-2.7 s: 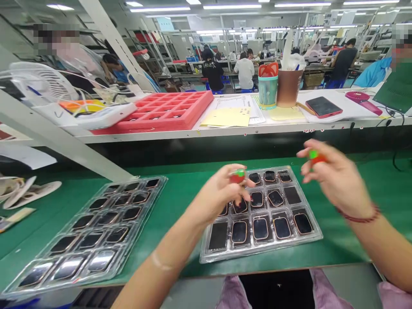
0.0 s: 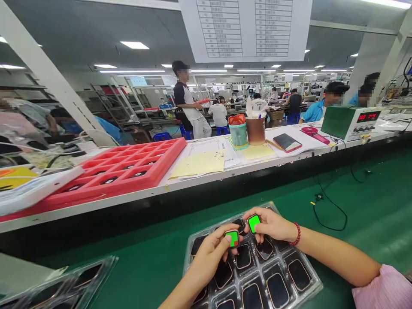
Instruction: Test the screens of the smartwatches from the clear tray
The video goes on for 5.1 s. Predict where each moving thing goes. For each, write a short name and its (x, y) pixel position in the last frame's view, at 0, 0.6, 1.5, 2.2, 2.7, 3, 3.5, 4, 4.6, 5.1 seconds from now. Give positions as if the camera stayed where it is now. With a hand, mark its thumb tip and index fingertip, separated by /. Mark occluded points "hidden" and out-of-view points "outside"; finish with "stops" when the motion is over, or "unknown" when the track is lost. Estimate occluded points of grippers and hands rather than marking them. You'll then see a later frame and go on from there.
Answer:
rose-gold smartwatch: (232, 239) (229, 238) (231, 239) (230, 237) (230, 234) (228, 237) (228, 234) (221, 224) (228, 230) (230, 236)
rose-gold smartwatch: (254, 224) (252, 224) (256, 224) (252, 225) (252, 225) (252, 225) (251, 220) (255, 214) (252, 223) (255, 227)
left hand: (234, 233)/(238, 228) (236, 238)/(237, 227) (234, 233)/(238, 229) (235, 241)/(237, 224) (236, 243)/(236, 220) (237, 243)/(236, 227) (235, 244)/(234, 221) (218, 219)/(232, 221) (235, 240)/(233, 219) (234, 238)/(236, 222)
right hand: (250, 232)/(244, 220) (254, 234)/(243, 219) (250, 231)/(246, 229) (256, 235)/(243, 220) (254, 235)/(243, 219) (254, 235)/(243, 219) (252, 236)/(244, 212) (257, 205)/(243, 220) (252, 237)/(243, 217) (254, 235)/(245, 226)

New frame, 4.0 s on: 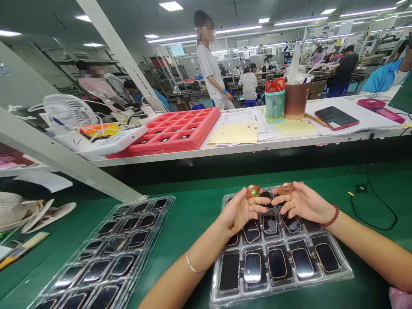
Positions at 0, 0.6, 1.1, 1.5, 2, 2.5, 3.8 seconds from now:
rose-gold smartwatch: (253, 191) (259, 198) (260, 204) (261, 204) (259, 206) (262, 204) (244, 294)
rose-gold smartwatch: (286, 190) (283, 198) (285, 202) (285, 202) (285, 203) (285, 203) (286, 209)
left hand: (250, 187)/(263, 192) (266, 208)/(263, 190) (265, 206)/(266, 193) (266, 209)/(267, 195) (265, 204)/(267, 198) (268, 206)/(268, 197) outside/(272, 270)
right hand: (289, 182)/(274, 193) (282, 210)/(274, 190) (284, 209)/(276, 198) (285, 210)/(275, 198) (283, 204)/(274, 198) (281, 210)/(274, 200) (299, 209)/(281, 199)

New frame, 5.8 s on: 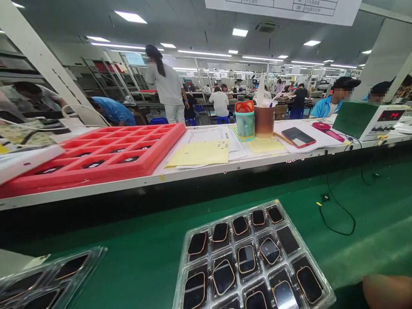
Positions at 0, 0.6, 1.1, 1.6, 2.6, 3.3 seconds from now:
rose-gold smartwatch: hidden hidden (232, 224) (239, 223) (241, 226) (234, 227)

